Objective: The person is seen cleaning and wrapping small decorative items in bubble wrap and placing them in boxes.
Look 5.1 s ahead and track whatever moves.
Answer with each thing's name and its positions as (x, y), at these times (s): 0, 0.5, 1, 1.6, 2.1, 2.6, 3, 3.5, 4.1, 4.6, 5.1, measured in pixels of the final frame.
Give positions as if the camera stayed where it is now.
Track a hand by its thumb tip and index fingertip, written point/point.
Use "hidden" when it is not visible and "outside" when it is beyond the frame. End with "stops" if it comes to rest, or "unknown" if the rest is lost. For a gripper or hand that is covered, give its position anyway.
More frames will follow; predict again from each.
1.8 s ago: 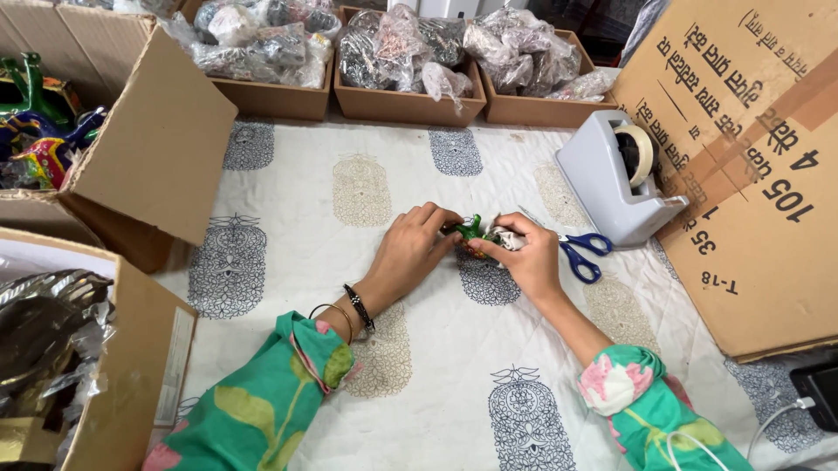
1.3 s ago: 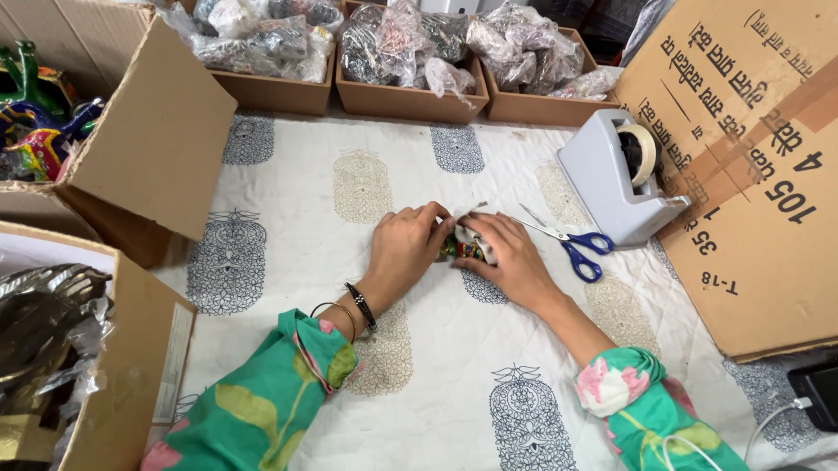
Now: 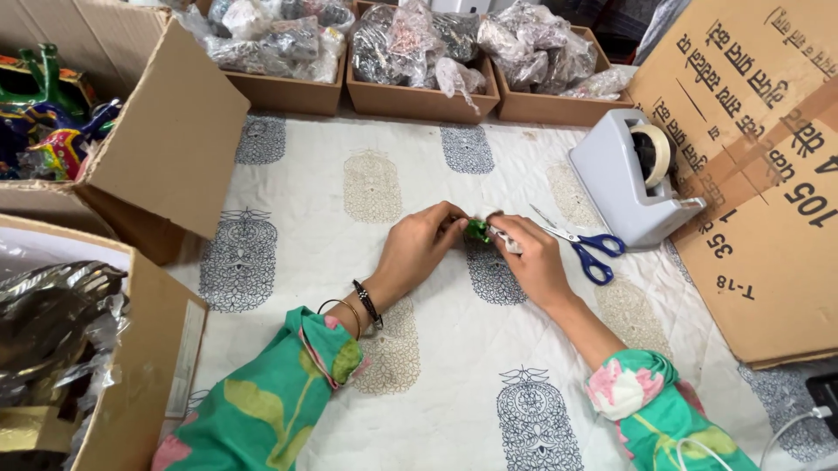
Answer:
small green painted elephant figurine: (478, 232) (487, 237) (472, 235) (486, 230) (472, 233) (483, 239) (464, 245) (491, 231) (475, 244) (473, 233) (496, 244)
off-white cleaning cloth: (505, 237) (530, 229) (496, 237) (527, 236) (493, 237) (521, 234) (480, 245) (520, 242) (490, 246) (502, 238) (532, 235)
left hand: (465, 224)/(461, 218) (471, 238)/(463, 226) (467, 226)/(462, 221) (469, 250)/(476, 209) (469, 235)/(474, 219) (475, 252)/(473, 203) (460, 225)/(459, 199) (472, 251)/(477, 207) (468, 238)/(472, 210) (470, 249)/(475, 201) (478, 250)/(478, 217)
right hand: (495, 240)/(493, 218) (506, 225)/(514, 213) (476, 252)/(482, 228) (493, 233)/(507, 230) (482, 254)/(487, 225) (503, 232)/(504, 223) (465, 270)/(472, 224) (498, 230)/(502, 222) (475, 256)/(480, 222) (481, 247)/(497, 226) (530, 215)/(529, 217)

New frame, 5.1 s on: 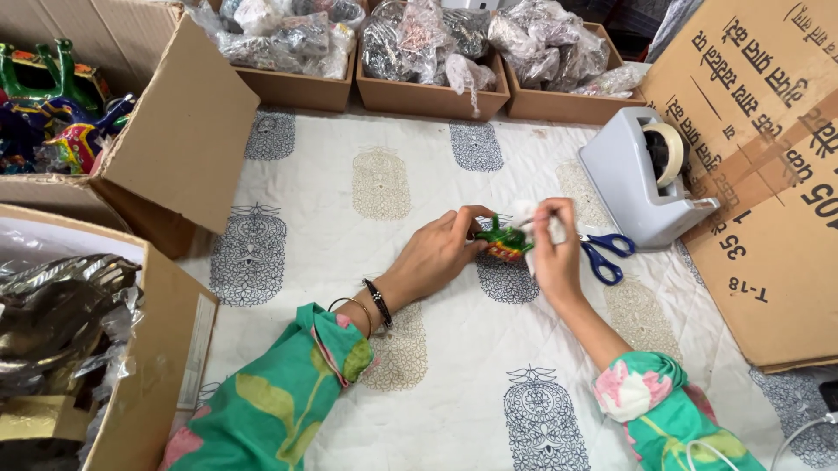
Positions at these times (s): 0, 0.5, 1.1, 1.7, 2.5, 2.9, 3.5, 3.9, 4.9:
small green painted elephant figurine: (503, 242) (475, 245) (487, 227) (474, 230) (498, 238) (472, 240) (484, 232) (470, 242) (484, 229)
off-white cleaning cloth: (540, 233) (490, 239) (515, 240) (497, 239) (553, 215) (493, 239) (515, 239) (496, 240) (513, 238)
left hand: (484, 248)/(484, 214) (469, 230)/(470, 205) (480, 231)/(480, 202) (473, 233)/(476, 205) (477, 240)/(470, 206) (472, 226)/(461, 221) (483, 234)/(476, 206) (467, 221)/(465, 215) (481, 245)/(486, 220)
right hand: (538, 212)/(536, 215) (479, 268)/(484, 220) (492, 239)/(510, 216) (477, 263)/(490, 212) (542, 204)/(533, 205) (482, 261)/(486, 218) (508, 242)/(514, 223) (493, 261)/(488, 214) (505, 247)/(509, 222)

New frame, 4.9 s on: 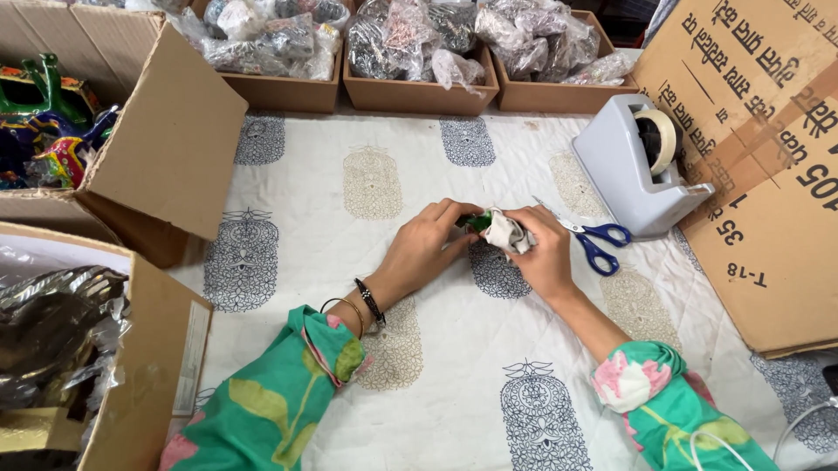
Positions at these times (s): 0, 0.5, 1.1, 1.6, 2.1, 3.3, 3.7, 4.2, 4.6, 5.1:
off-white cleaning cloth: (505, 232) (508, 235) (523, 226) (516, 228) (506, 242) (557, 167) (593, 175) (601, 190) stops
left hand: (473, 240)/(477, 214) (461, 223)/(454, 221) (478, 235)/(475, 191) (474, 234)/(460, 209) (461, 225)/(455, 216) (464, 233)/(471, 203) (469, 243)/(465, 197) (469, 238)/(468, 193) (481, 260)/(459, 190) (481, 251)/(468, 194)
right hand: (499, 241)/(502, 216) (483, 242)/(500, 214) (504, 232)/(501, 227) (504, 228)/(506, 207) (502, 249)/(507, 228) (492, 232)/(498, 208) (530, 197)/(559, 165) (492, 234)/(496, 202) (520, 233)/(558, 163) outside

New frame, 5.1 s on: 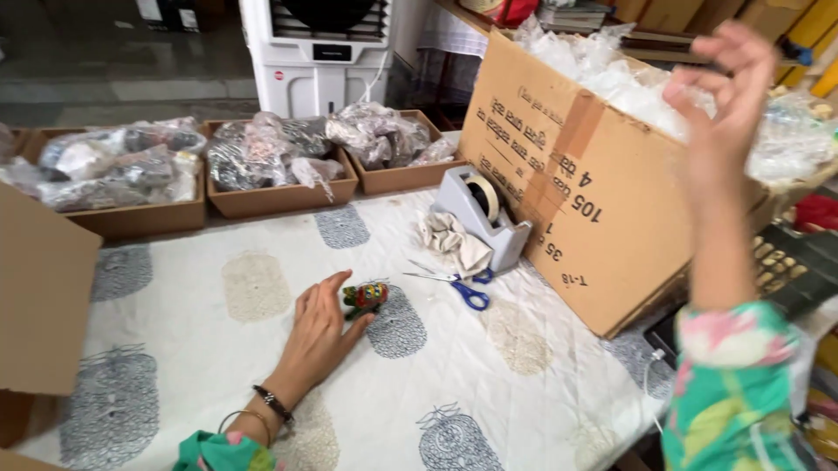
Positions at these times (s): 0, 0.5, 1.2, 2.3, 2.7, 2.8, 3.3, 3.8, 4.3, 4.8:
clear bubble wrap sheet: hidden hidden hidden hidden hidden hidden (761, 121) (710, 118) (362, 247) (359, 242)
left hand: (370, 319)/(345, 272) (369, 312)/(345, 276) (374, 313)/(353, 274) (380, 317)/(356, 281) (384, 317)/(366, 282) (383, 316)/(365, 282) (387, 316)/(368, 281) (383, 317)/(363, 281) (363, 236)/(318, 206) (306, 238)/(306, 207)
right hand: (681, 82)/(723, 40) (832, 129)/outside (785, 194)/(784, 173) outside (775, 90)/(778, 95) (729, 119)/(748, 110) (811, 68)/(819, 67) (766, 69)/(750, 47) (360, 209)/(352, 199) (371, 254)/(373, 185)

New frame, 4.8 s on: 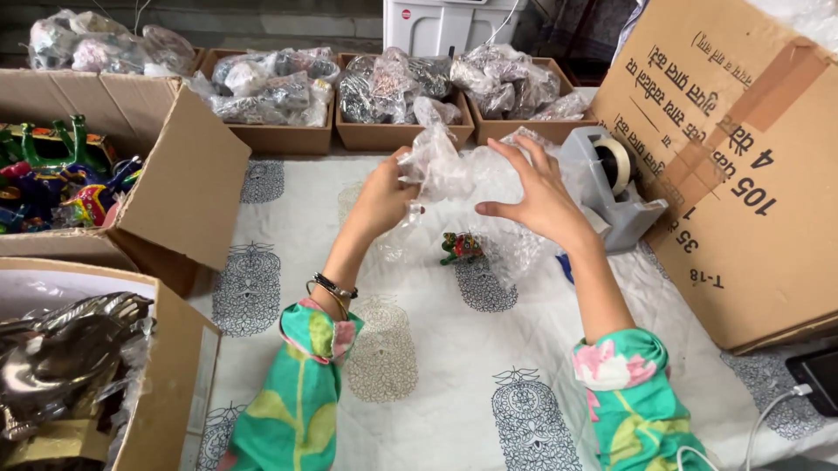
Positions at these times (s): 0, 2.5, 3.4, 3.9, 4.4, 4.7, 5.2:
clear bubble wrap sheet: (469, 199) (388, 229) (386, 226) (381, 220) (386, 222) (398, 230) (455, 223)
left hand: (419, 186)/(423, 155) (349, 187)/(376, 142) (359, 187)/(377, 144) (353, 190)/(388, 149) (360, 165)/(387, 139) (401, 178)/(405, 148) (406, 181)/(394, 145)

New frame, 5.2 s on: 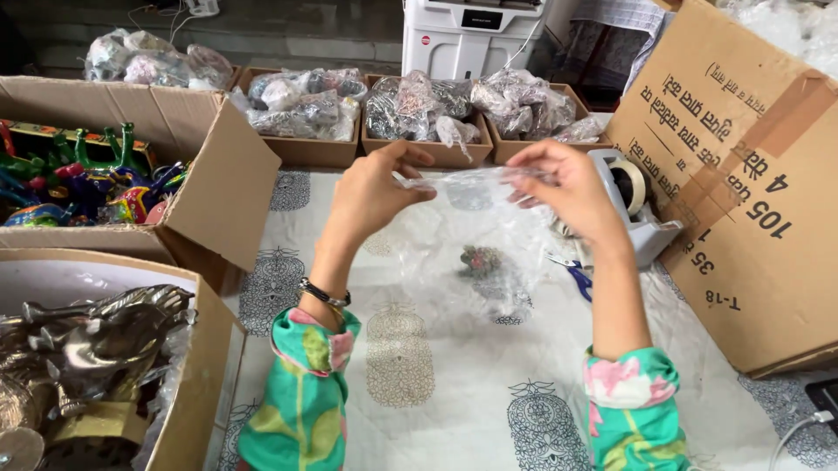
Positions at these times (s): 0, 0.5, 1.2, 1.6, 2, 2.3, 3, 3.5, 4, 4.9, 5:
clear bubble wrap sheet: (478, 235) (480, 245) (466, 247) (464, 251) (456, 243) (475, 280) (492, 270) (481, 260) (482, 259) (490, 255) (491, 256)
left hand: (433, 194)/(423, 160) (412, 193)/(408, 192) (389, 197)/(388, 195) (395, 206)/(392, 204) (397, 194)/(393, 190) (450, 195)/(447, 181) (456, 168)/(475, 168) (447, 182)/(446, 166) (436, 194)/(442, 177) (446, 190)/(441, 176) (445, 191)/(435, 177)
right hand: (512, 186)/(511, 170) (541, 181)/(533, 175) (543, 192)/(533, 192) (543, 200)/(536, 195) (543, 199)/(542, 182) (445, 213)/(451, 157) (505, 176)/(496, 163) (501, 178)/(500, 171) (512, 192)/(501, 179) (514, 190)/(511, 183) (510, 191)/(511, 185)

